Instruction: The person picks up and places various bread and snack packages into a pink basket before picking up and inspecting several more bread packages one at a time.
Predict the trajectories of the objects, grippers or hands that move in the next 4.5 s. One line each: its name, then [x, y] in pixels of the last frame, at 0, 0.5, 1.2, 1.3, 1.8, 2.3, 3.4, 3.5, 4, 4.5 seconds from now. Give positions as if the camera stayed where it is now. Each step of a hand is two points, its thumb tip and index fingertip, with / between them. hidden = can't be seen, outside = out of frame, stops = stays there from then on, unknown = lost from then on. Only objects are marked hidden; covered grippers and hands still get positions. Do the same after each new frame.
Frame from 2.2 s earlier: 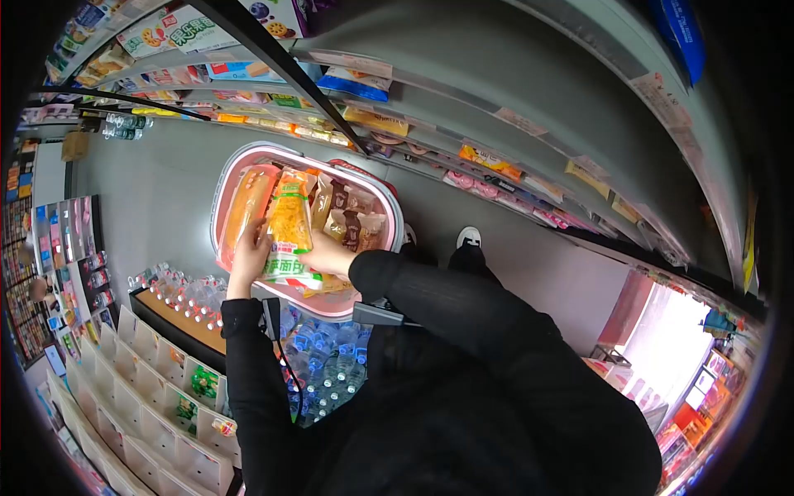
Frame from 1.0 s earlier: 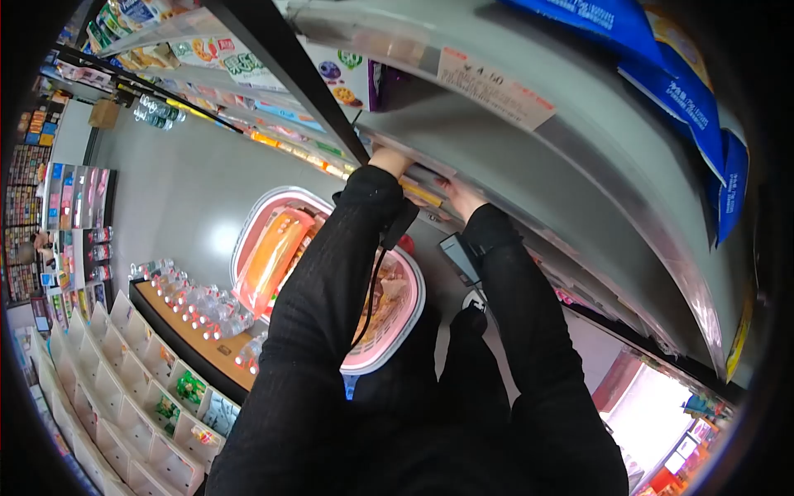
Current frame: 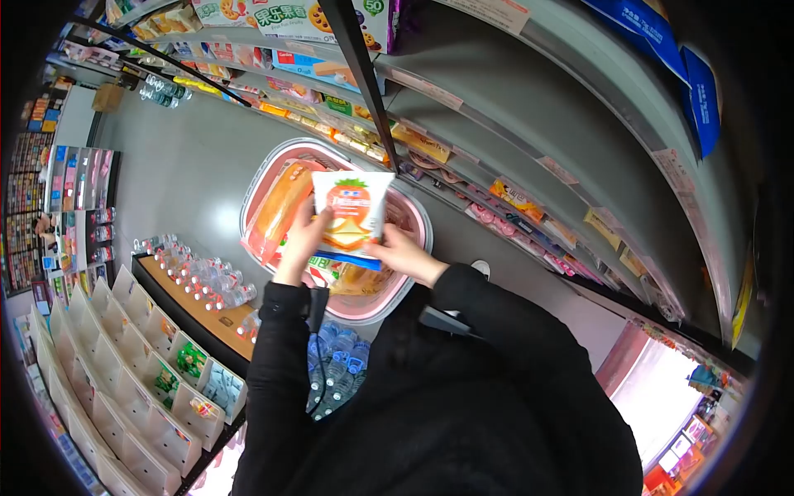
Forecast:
white and blue sandwich bread package: [350, 217] [326, 201] stops
small yellow cake package: hidden hidden [603, 234] [603, 234] [603, 234] hidden [464, 283] [422, 277] [358, 217] [392, 211]
left hand: [332, 207]/[328, 193] [309, 191]/[306, 184] [608, 341]/[611, 318] [613, 337]/[613, 318] [639, 319]/[638, 306] [599, 213]/[599, 205] [449, 285]/[430, 267] [406, 281]/[387, 266] [345, 232]/[323, 217] [383, 207]/[374, 182]
right hand: [365, 246]/[369, 230] [335, 241]/[339, 224] [617, 345]/[617, 329] [620, 343]/[621, 330] [644, 310]/[644, 298] [622, 240]/[623, 235] [484, 288]/[487, 253] [444, 276]/[449, 242] [380, 212]/[384, 200] [407, 250]/[409, 245]

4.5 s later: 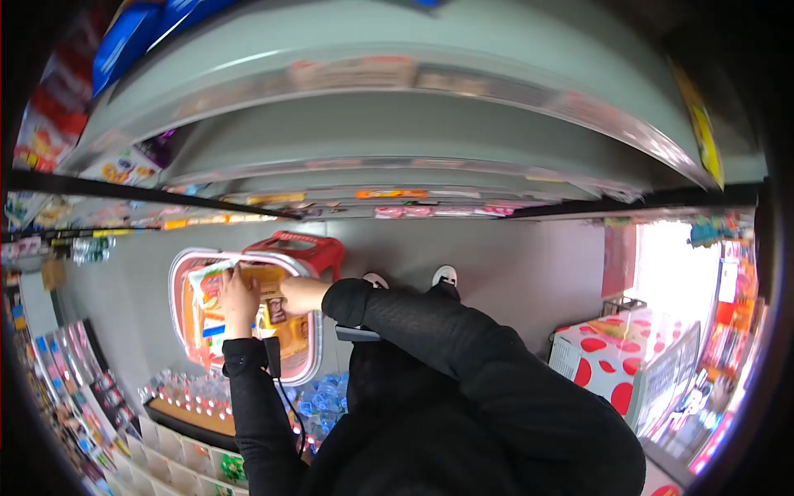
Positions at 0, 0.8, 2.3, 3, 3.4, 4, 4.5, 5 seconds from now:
cream BRUTTO mini bread bag: [542, 180] [536, 188] [272, 324] [279, 323] [277, 330] stops
white toast bread bag with cow picture: [617, 193] [617, 193] [617, 193] [617, 193] [617, 193] [615, 194] [597, 213] [480, 298]
left hand: [252, 280]/[235, 263] [542, 176]/[535, 167] [283, 363]/[259, 347] [277, 339]/[250, 316] [537, 265]/[532, 232] [601, 192]/[594, 175] [585, 214]/[593, 197] [465, 309]/[452, 296]
right hand: [287, 306]/[291, 299] [566, 187]/[574, 173] [319, 371]/[304, 332] [333, 344]/[329, 336] [562, 241]/[560, 227] [614, 203]/[618, 202] [597, 221]/[604, 211] [510, 301]/[506, 276]

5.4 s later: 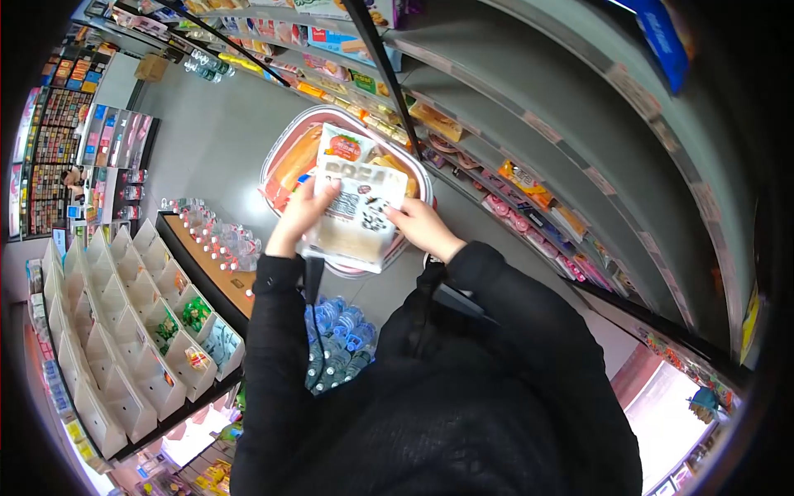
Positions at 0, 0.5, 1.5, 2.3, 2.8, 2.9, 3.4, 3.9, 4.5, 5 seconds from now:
white toast bread bag with cow picture: [356, 215] [331, 180] [314, 186] [314, 186] [314, 186] [314, 186] [314, 186] [316, 186] [328, 191] [310, 182]
left hand: [339, 185]/[337, 179] [322, 160]/[308, 156] [332, 283]/[327, 253] [278, 303]/[289, 275] [273, 271]/[283, 251] [271, 261]/[281, 244] [253, 180]/[259, 174] [278, 174]/[285, 166] [294, 170]/[294, 175] [264, 161]/[267, 168]
right hand: [388, 213]/[387, 209] [344, 199]/[343, 191] [390, 287]/[383, 272] [350, 295]/[356, 282] [338, 284]/[345, 272] [336, 276]/[343, 264] [312, 236]/[318, 224] [313, 215]/[321, 205] [325, 203]/[351, 196] [305, 205]/[334, 188]

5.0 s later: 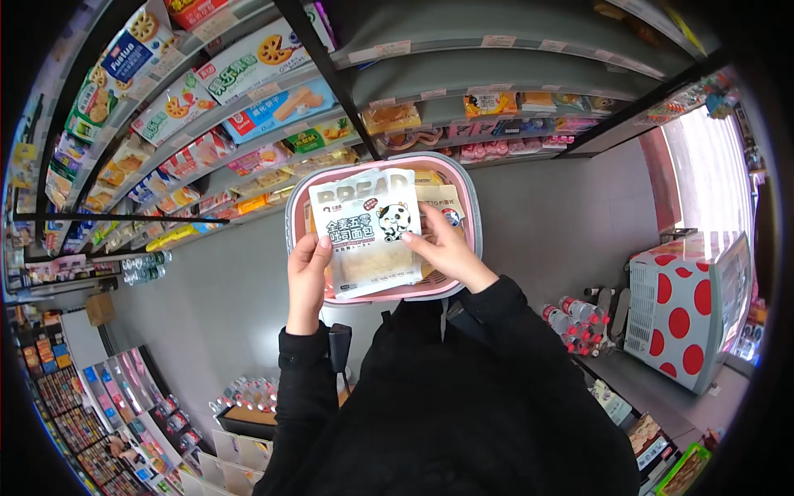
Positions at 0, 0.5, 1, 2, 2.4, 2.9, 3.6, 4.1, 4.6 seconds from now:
white toast bread bag with cow picture: [368, 234] [491, 219] [623, 191] [622, 144] [618, 116] [608, 94] [604, 61] [613, 70] [621, 72]
left hand: [327, 239]/[334, 245] [465, 225]/[471, 233] [632, 178]/[630, 185] [625, 119]/[620, 126] [616, 94]/[618, 101] [607, 81]/[605, 83] [583, 43]/[578, 39] [611, 73]/[603, 65] [621, 76]/[617, 73]
right hand: [407, 238]/[411, 206] [560, 215]/[548, 217] [668, 193]/[660, 195] [651, 141]/[644, 145] [651, 129]/[642, 128] [639, 125]/[638, 122] [637, 91]/[639, 89] stops

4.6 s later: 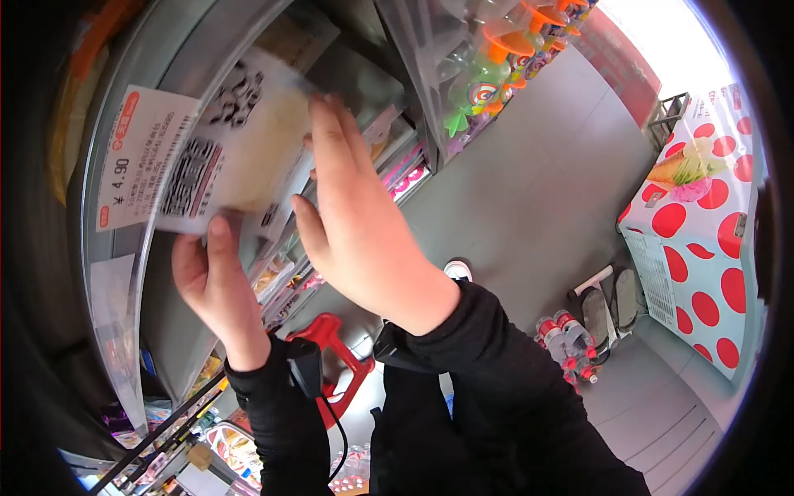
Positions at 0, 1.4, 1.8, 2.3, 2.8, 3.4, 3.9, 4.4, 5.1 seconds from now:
cream BRUTTO mini bread bag: [265, 464] [265, 464] [265, 464] [265, 464] [265, 464] [265, 464] [264, 464] [259, 472] [281, 483]
white toast bread bag with cow picture: [238, 149] [290, 119] stops
left hand: [213, 224]/[212, 208] [323, 362]/[325, 354] [326, 368]/[328, 360] [330, 389]/[333, 383] [309, 449]/[310, 443] outside [259, 477]/[257, 473] [254, 488]/[256, 487] outside
right hand: [307, 197]/[324, 103] [339, 345]/[329, 336] [332, 355]/[324, 349] [333, 371]/[326, 365] [327, 431]/[319, 423] [280, 491]/[274, 487] [251, 456]/[240, 449] [245, 458]/[236, 447] [293, 492]/[285, 476]

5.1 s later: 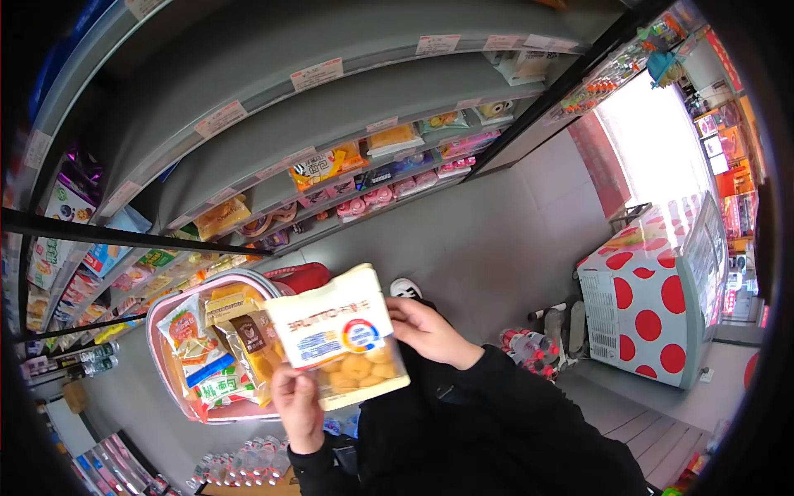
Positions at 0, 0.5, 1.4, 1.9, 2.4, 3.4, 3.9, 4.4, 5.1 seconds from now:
cream BRUTTO mini bread bag: [339, 337] [421, 301] [478, 206] [468, 205] [472, 200] [464, 216] [420, 239] [386, 249] [361, 247]
left hand: [302, 379]/[300, 377] [392, 314]/[395, 312] [468, 205]/[469, 212] [456, 204]/[457, 210] [460, 200]/[462, 204] [438, 220]/[433, 211] [404, 258]/[403, 253] [364, 264]/[367, 261] [332, 265]/[334, 258]
right hand: [387, 327]/[374, 305] [468, 285]/[461, 285] [519, 216]/[518, 210] [506, 213]/[506, 209] [509, 208]/[510, 207] [499, 218]/[500, 218] [459, 233]/[460, 232] [419, 244]/[421, 243] [387, 240]/[389, 240]

